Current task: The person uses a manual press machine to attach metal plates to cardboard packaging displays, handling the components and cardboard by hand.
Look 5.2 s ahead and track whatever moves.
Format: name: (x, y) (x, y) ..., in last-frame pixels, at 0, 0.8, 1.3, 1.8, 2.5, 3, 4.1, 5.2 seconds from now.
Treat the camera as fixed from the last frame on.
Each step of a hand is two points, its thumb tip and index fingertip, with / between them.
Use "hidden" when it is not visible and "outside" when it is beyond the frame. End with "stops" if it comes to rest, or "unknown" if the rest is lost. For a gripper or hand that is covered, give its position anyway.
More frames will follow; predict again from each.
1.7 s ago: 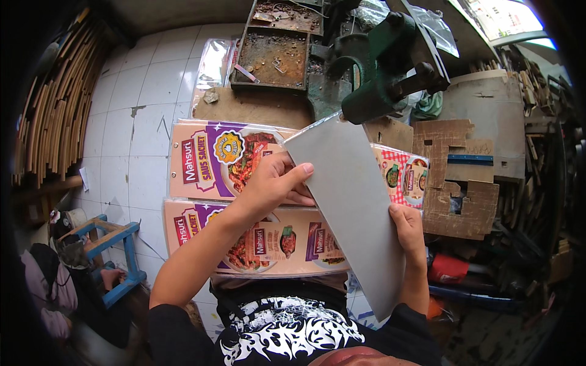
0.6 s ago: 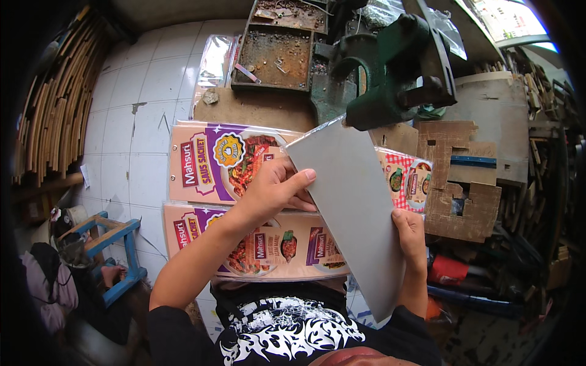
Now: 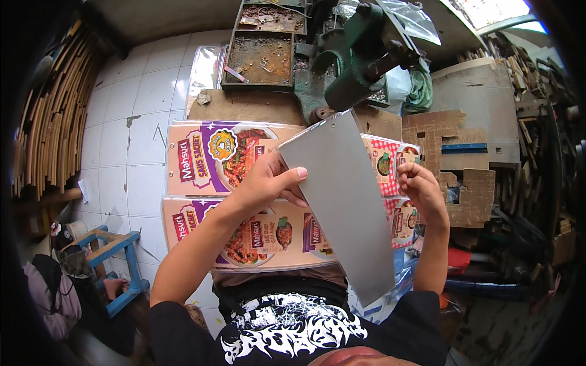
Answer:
Mahsuri printed cardboard display strip with grey back: (342, 197) (342, 206) (343, 206) (343, 206) (355, 195) stops
left hand: (305, 171)/(311, 165) (310, 179)/(315, 178) unknown
right hand: (407, 181)/(398, 171) (335, 119)/(324, 80) (326, 119)/(307, 103) (371, 118)/(363, 100) (371, 165)/(380, 131) stops

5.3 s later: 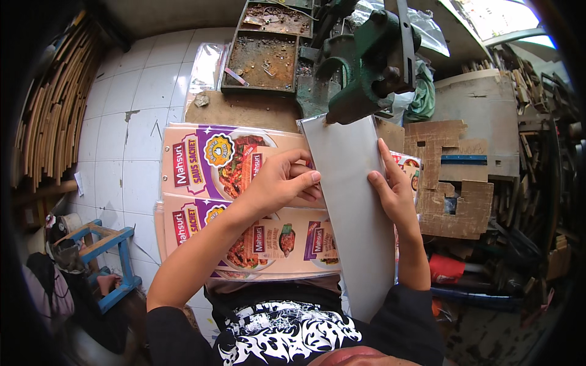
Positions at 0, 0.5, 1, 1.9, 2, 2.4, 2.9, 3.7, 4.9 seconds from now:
Mahsuri printed cardboard display strip with grey back: (355, 208) (381, 234) (385, 292) (303, 196) (303, 191) (303, 172) stops
left hand: (318, 174)/(321, 166) (321, 186)/(328, 170) (350, 239)/(351, 204) (141, 214)/(141, 197) (144, 206)/(139, 187) (151, 182)/(126, 162) (174, 218)/(156, 196) (172, 215)/(134, 190) (271, 88)/(273, 82)
right hand: (371, 174)/(381, 142) (403, 206)/(396, 186) (382, 257)/(339, 286) (428, 222)/(426, 197) (424, 209)/(424, 190) (421, 193)/(426, 184) (405, 224)/(405, 216) (422, 189)/(428, 174) (389, 103)/(380, 102)

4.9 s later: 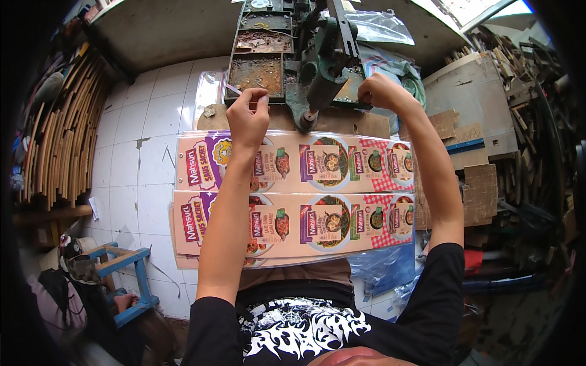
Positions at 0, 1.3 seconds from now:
right hand: (370, 98)/(362, 99) (357, 78)/(355, 76)

